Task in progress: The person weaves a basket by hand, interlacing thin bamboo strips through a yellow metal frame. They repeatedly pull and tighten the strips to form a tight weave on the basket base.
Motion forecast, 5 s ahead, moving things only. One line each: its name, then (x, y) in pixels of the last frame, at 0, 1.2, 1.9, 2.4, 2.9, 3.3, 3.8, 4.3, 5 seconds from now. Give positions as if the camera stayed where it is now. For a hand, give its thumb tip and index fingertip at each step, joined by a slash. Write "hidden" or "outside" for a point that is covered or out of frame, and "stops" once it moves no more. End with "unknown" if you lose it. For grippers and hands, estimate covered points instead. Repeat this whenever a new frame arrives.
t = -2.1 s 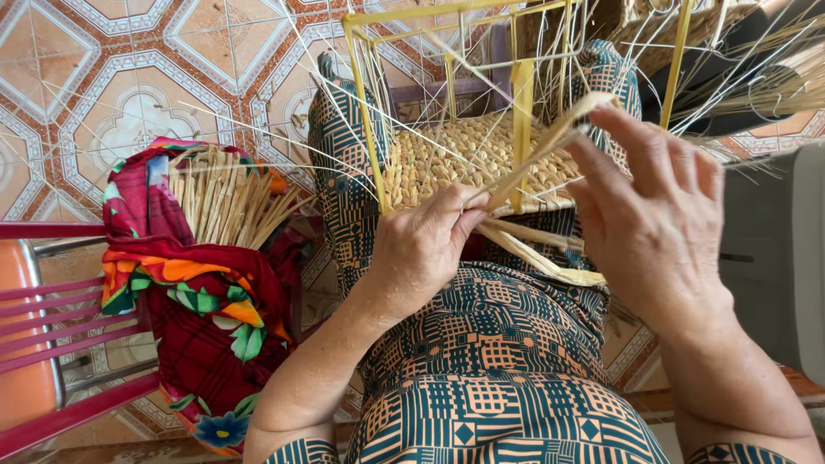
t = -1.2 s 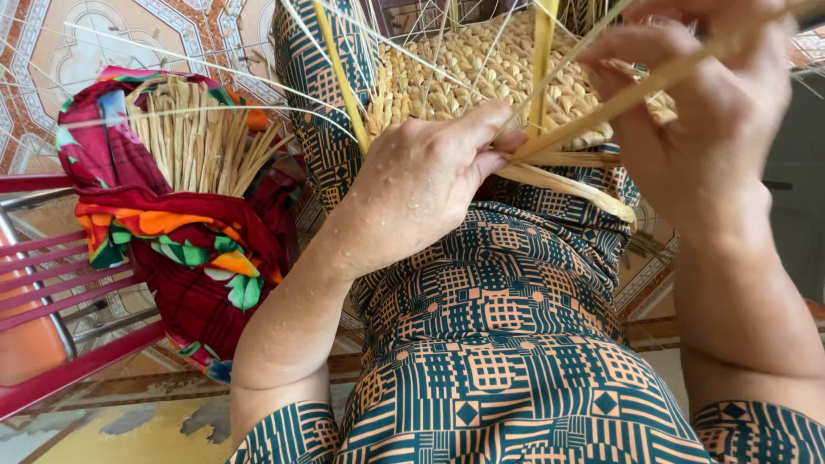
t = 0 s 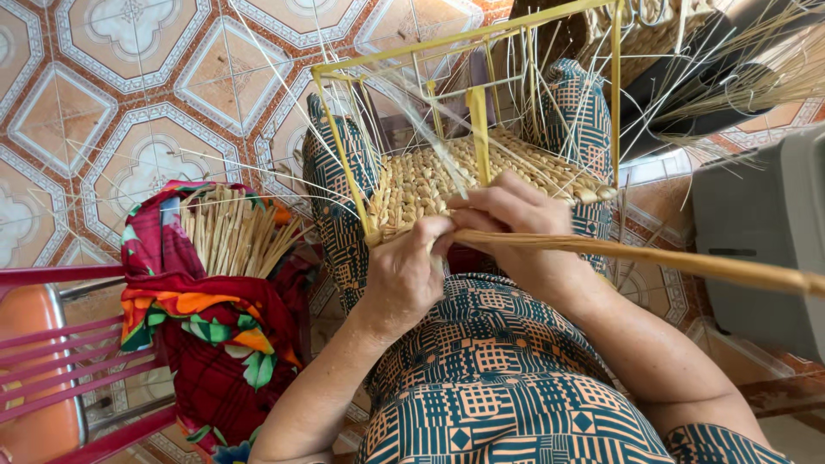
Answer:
yellow metal basket frame with woven base: (477, 144) (492, 173) (472, 134) (472, 126) (469, 121) (474, 123) (477, 127) (468, 135) (472, 135)
left hand: (454, 236)/(451, 225) (476, 213)/(477, 213) (453, 188)/(443, 183) (470, 197)/(458, 194) (483, 198)/(468, 195) (480, 182)/(472, 190) (452, 176)/(456, 178) (450, 235)/(437, 217) (392, 217)/(387, 199)
right hand: (457, 220)/(460, 201) (553, 249)/(552, 228) (509, 246)/(497, 210) (508, 240)/(501, 216) (477, 172)/(481, 114) (500, 174)/(488, 123) (525, 207)/(523, 199) (529, 194)/(523, 177) (644, 189)/(633, 186)

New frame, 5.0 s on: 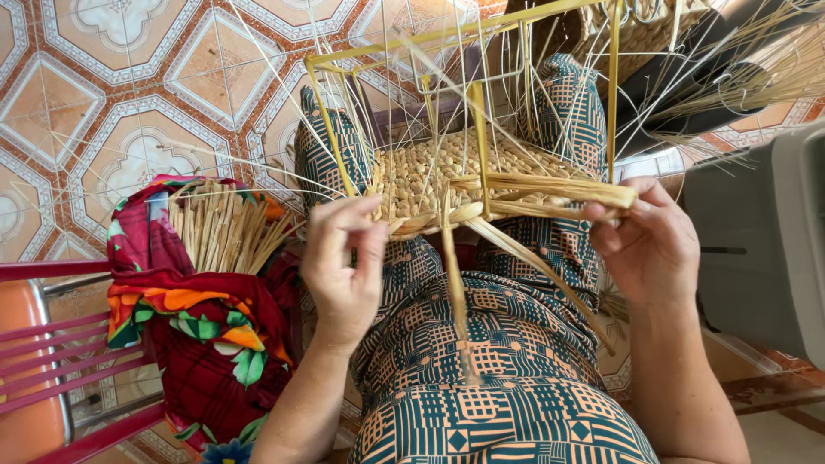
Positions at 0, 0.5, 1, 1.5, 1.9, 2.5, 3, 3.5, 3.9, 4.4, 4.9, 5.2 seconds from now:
yellow metal basket frame with woven base: (467, 139) (466, 142) (456, 143) (458, 142) (453, 150) (450, 144) (445, 147) stops
left hand: (386, 222)/(380, 204) (321, 223)/(319, 212) (443, 244)/(449, 234) (486, 222)/(495, 209) (487, 223)/(485, 215) (504, 207)/(502, 204) (501, 208)/(496, 201) (515, 224)/(516, 211) (510, 223)/(502, 213) (511, 223)/(509, 207) (515, 225)/(513, 212) (512, 219)/(514, 206)
right hand: (639, 197)/(628, 193) (706, 216)/(665, 210) (715, 214)/(694, 211) (611, 224)/(603, 200) (498, 212)/(499, 182) (555, 236)/(565, 198) (580, 237)/(601, 217) (548, 235)/(537, 212) (597, 212)/(653, 164) (523, 218)/(526, 192) (538, 222)/(547, 192) (597, 192)/(597, 184)

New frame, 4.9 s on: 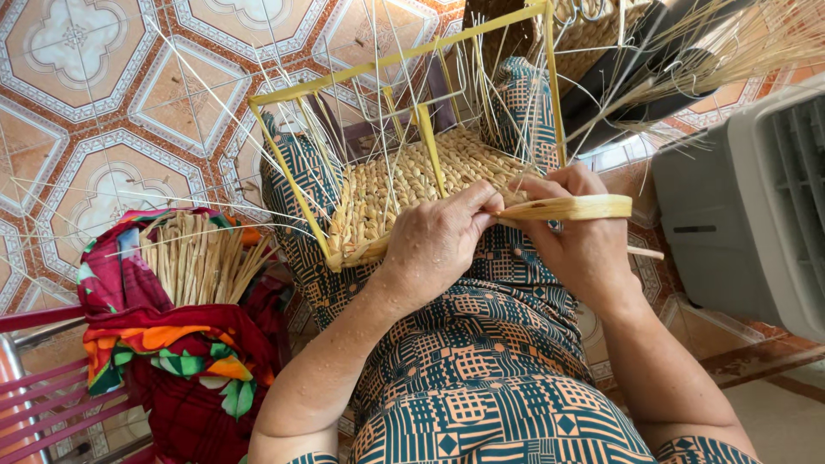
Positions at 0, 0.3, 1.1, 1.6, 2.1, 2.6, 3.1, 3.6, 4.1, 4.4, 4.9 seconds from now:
yellow metal basket frame with woven base: (416, 150) (416, 149) (415, 149) (408, 151) (404, 151) (406, 155) (399, 154) stops
left hand: (497, 220)/(493, 207) (493, 214)/(493, 201) (515, 207)/(518, 197) (485, 194)/(494, 198) (508, 203)/(501, 196) (513, 198)/(504, 193) (474, 203)/(456, 177) (513, 197)/(514, 185) (528, 198)/(521, 189) stops
right hand: (521, 215)/(525, 184) (572, 178)/(570, 170) (552, 239)/(554, 192) (579, 222)/(589, 203) (544, 227)/(531, 206) (537, 221)/(531, 206) (560, 192)/(576, 180) (559, 248)/(569, 229) (582, 177)/(579, 160) (546, 164)/(534, 156) (552, 187)/(551, 176)

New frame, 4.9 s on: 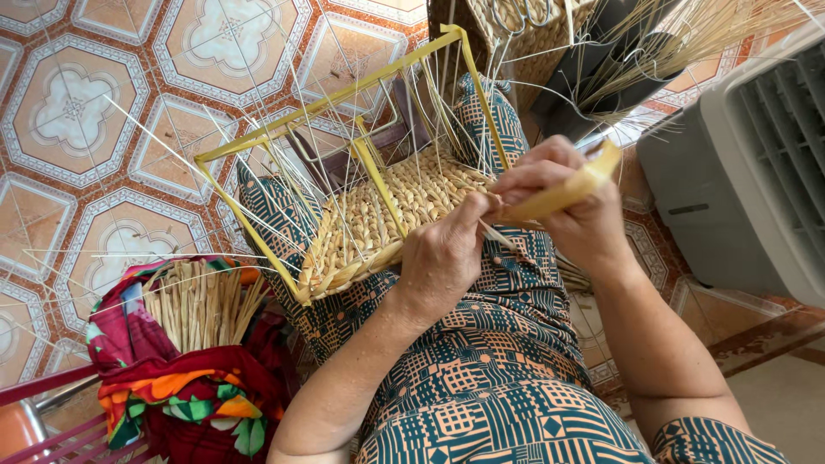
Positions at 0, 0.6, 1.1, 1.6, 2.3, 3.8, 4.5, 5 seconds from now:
flat tan straw strip: (561, 193) (531, 233) (559, 244) (569, 195) (529, 211) stops
left hand: (490, 214)/(487, 206) (503, 196)/(503, 184) (496, 194)/(505, 195) (504, 201)/(497, 195) (508, 191)/(495, 187) (233, 288)/(212, 291) (223, 281)/(219, 285) (154, 296)/(164, 298)
right hand: (511, 196)/(508, 186) (552, 178)/(537, 180) (545, 202)/(541, 192) (547, 195)/(542, 184) (535, 161)/(549, 110) (649, 155)/(643, 144) (615, 163)/(604, 155) (540, 220)/(527, 199)

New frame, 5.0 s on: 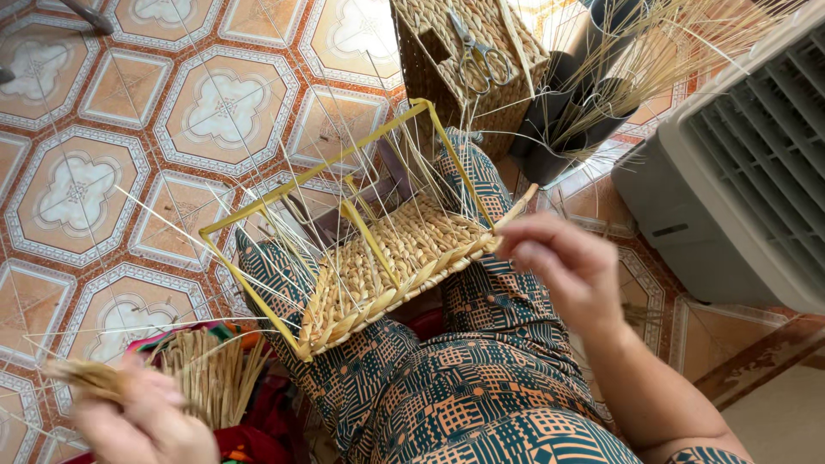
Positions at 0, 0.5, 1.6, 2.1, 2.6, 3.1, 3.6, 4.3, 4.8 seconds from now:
yellow metal basket frame with woven base: (361, 238) (361, 238) (346, 245) (343, 243) (347, 243) (340, 243) (227, 212) (359, 171) (378, 224)
long dried straw strip: (97, 378) (408, 366) (500, 230) (490, 238) (527, 220) (565, 147) (462, 170) (463, 414) (529, 375)
flat tan straw strip: (513, 241) (513, 241) (516, 254) (514, 254) (513, 254) (485, 223) (420, 127) (355, 238) (377, 265)
left hand: (155, 366)/(165, 368) (509, 342)/(508, 322) (485, 239)/(474, 250) (473, 225)/(470, 241) (485, 236)/(491, 251) (504, 228)/(482, 239) (341, 191)/(339, 202) (165, 335)/(171, 323) (282, 322)/(275, 316)
right hand: (519, 252)/(505, 234) (545, 346)/(514, 325) (516, 232)/(510, 223) (496, 238)/(491, 234) (527, 262)/(523, 247) (480, 216)/(477, 204) (470, 255)/(464, 224) (596, 118)/(542, 133) (530, 175)/(513, 170)

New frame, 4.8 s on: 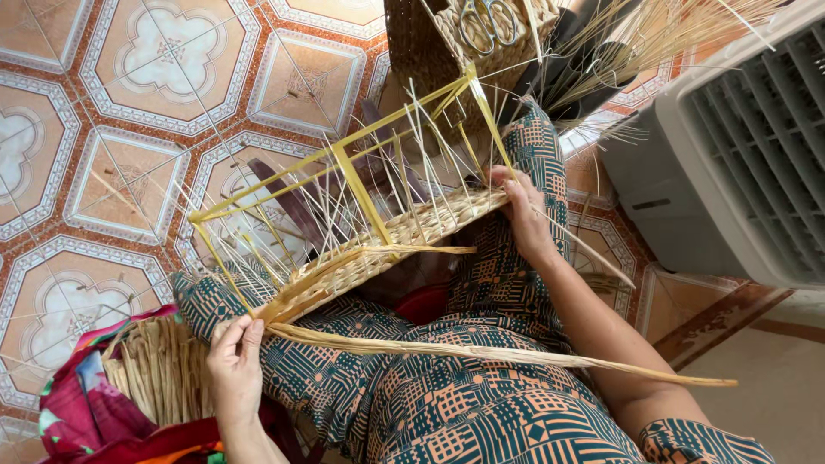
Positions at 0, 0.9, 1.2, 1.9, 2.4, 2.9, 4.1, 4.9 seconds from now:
yellow metal basket frame with woven base: (355, 213) (392, 181) (391, 179) (396, 177) (389, 186) (366, 202) (384, 184) (387, 183)
long dried straw strip: (496, 353) (490, 314) (496, 325) (489, 319) (489, 335) (511, 348) (471, 333) (474, 334)
flat tan straw strip: (355, 254) (353, 235) (338, 241) (332, 191) (345, 238) (287, 334) (362, 216) (421, 252)
left hand: (260, 312)/(252, 306) (286, 281)/(283, 271) (288, 285)/(286, 273) (291, 285)/(284, 277) (278, 297)/(275, 288) (265, 309)/(258, 297) (293, 277)/(285, 276) (288, 276)/(294, 274)
right hand: (506, 172)/(489, 163) (382, 292)/(360, 283) (347, 263)/(333, 259) (309, 270)/(318, 258) (318, 270)/(316, 259) (265, 358)/(234, 332) (352, 230)/(336, 144) (385, 273)/(379, 263)

